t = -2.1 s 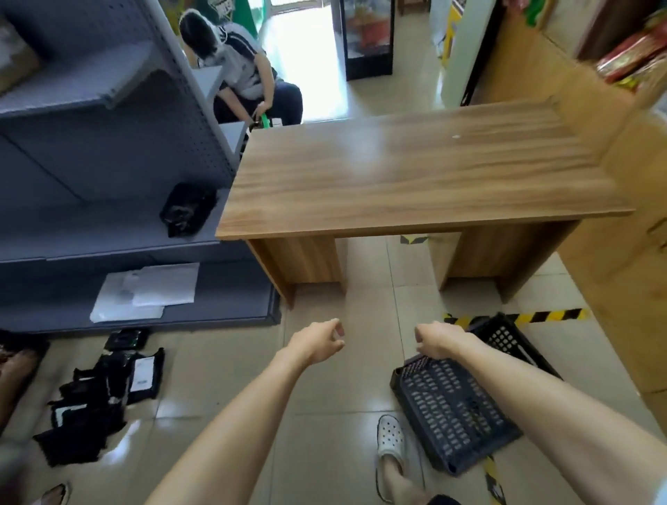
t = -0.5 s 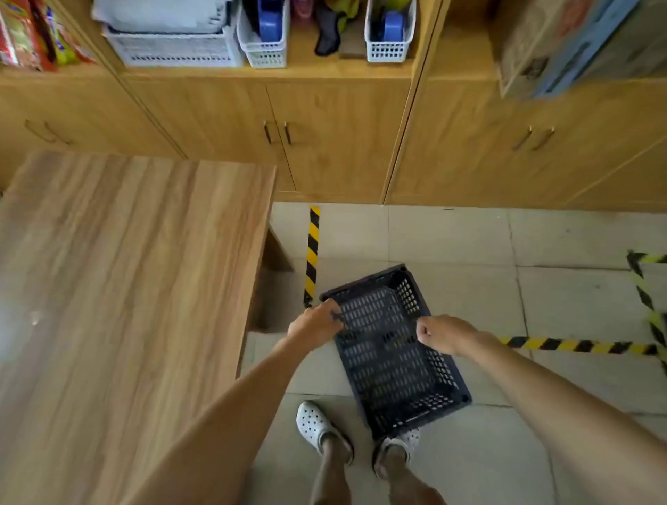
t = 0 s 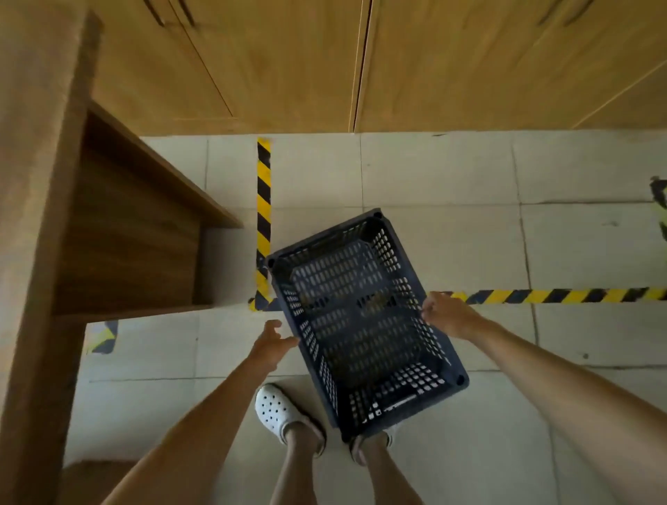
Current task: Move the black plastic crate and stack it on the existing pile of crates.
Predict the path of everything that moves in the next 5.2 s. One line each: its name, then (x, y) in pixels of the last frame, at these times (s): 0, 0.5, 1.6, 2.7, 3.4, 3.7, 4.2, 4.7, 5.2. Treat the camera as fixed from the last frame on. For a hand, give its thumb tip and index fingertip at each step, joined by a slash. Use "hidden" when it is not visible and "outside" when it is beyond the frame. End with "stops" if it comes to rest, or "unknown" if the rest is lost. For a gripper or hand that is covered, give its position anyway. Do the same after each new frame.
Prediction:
black plastic crate: (363, 323) (364, 322) (498, 299) outside outside hidden hidden hidden hidden
left hand: (299, 338)/(282, 326) (313, 343)/(299, 340) (449, 184)/(424, 185) outside unknown
right hand: (422, 310)/(425, 312) (415, 320)/(432, 300) outside unknown

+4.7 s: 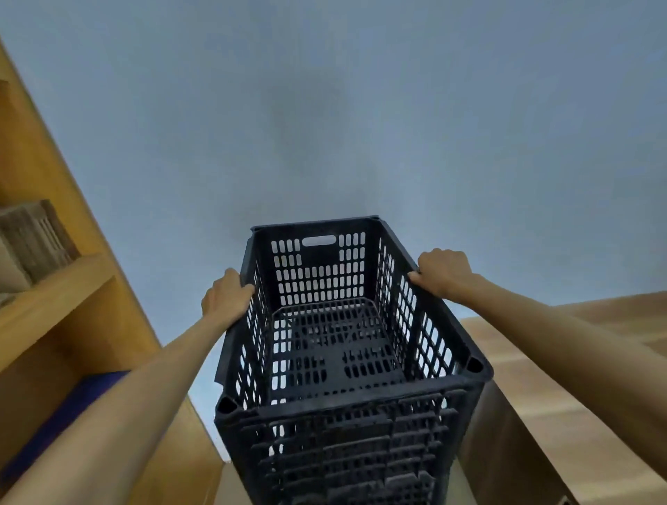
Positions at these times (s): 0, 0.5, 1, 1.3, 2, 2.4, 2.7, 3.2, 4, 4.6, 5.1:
black plastic crate: (342, 354) (343, 332) (346, 341) (352, 344) (364, 342) (360, 337) (356, 337) (366, 338) (405, 327) (411, 330) (415, 337)
pile of black plastic crates: (380, 489) (380, 489) (380, 489) (380, 489) (380, 489) (380, 489) (380, 489) (380, 489) (448, 451) (448, 450) (452, 465)
left hand: (247, 287)/(237, 287) (270, 277)/(261, 278) (270, 279)/(262, 282) (277, 285)/(264, 289) (477, 310)/(442, 320) (461, 324)/(436, 313) (462, 326)/(439, 321) (467, 314)/(440, 315) (445, 319)/(432, 306) (445, 328)/(430, 309) (450, 345)/(435, 320)
right hand: (412, 270)/(433, 275) (402, 264)/(418, 266) (405, 264)/(418, 272) (419, 272)/(423, 275) (436, 285)/(411, 278) (434, 303)/(409, 283) (435, 307)/(413, 285) (428, 300)/(405, 281) (447, 292)/(416, 279) (446, 297)/(421, 281) (445, 314)/(433, 289)

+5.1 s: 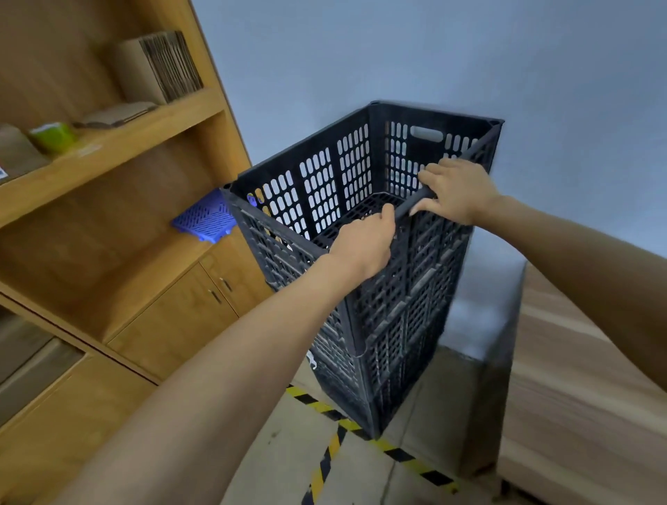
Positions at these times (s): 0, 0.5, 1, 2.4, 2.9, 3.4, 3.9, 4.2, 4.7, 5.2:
black plastic crate: (360, 219) (352, 218) (359, 220) (378, 210) (367, 211) (365, 226) (362, 243) (360, 239) (367, 238) (375, 238)
pile of black plastic crates: (386, 352) (380, 354) (386, 354) (381, 356) (377, 356) (379, 369) (376, 378) (376, 380) (383, 383) (387, 381)
left hand: (383, 237)/(386, 209) (379, 239)/(383, 212) (379, 241)/(380, 218) (304, 240)/(296, 223) (331, 203)/(302, 233) (333, 208)/(299, 239) (315, 210)/(282, 240) (305, 218)/(282, 247) (303, 219)/(282, 243) (302, 217)/(284, 240)
right hand: (407, 209)/(429, 185) (404, 208)/(428, 186) (402, 213)/(424, 191) (330, 228)/(381, 213) (383, 201)/(402, 199) (384, 216)/(414, 213) (376, 232)/(411, 225) (373, 237)/(413, 234) stops

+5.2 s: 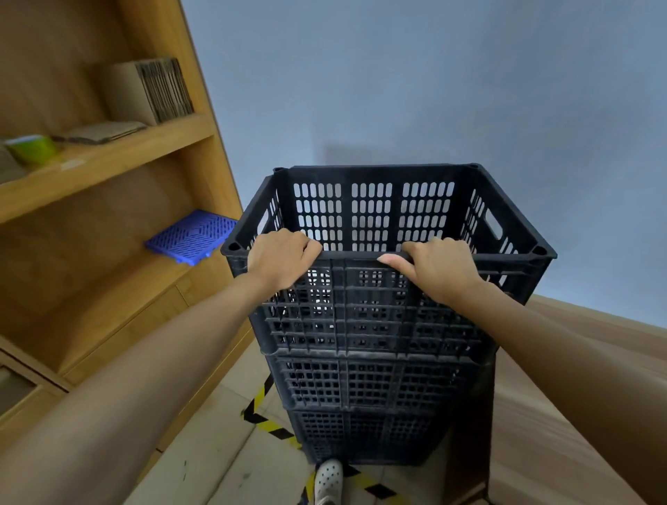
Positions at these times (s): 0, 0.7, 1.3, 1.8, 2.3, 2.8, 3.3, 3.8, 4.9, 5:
black plastic crate: (380, 260) (365, 250) (356, 236) (368, 219) (361, 222) (342, 225) (328, 217) (327, 212) (343, 206) (345, 205)
pile of black plastic crates: (373, 408) (358, 380) (345, 358) (342, 337) (329, 335) (302, 339) (288, 326) (284, 310) (303, 308) (304, 310)
left hand: (308, 239)/(290, 261) (290, 215)/(270, 232) (289, 195)/(271, 212) (311, 193)/(300, 217) (308, 200)/(295, 227) (291, 191)/(278, 216) (272, 177)/(262, 196) (270, 167)/(263, 185) (290, 175)/(288, 186) (283, 181)/(285, 188)
right hand: (386, 256)/(412, 262) (351, 242)/(373, 233) (341, 238)/(357, 217) (375, 228)/(389, 202) (376, 234)/(395, 210) (349, 234)/(374, 216) (319, 221)/(340, 210) (312, 208)/(331, 191) (344, 207)/(368, 194) (343, 208)/(367, 195)

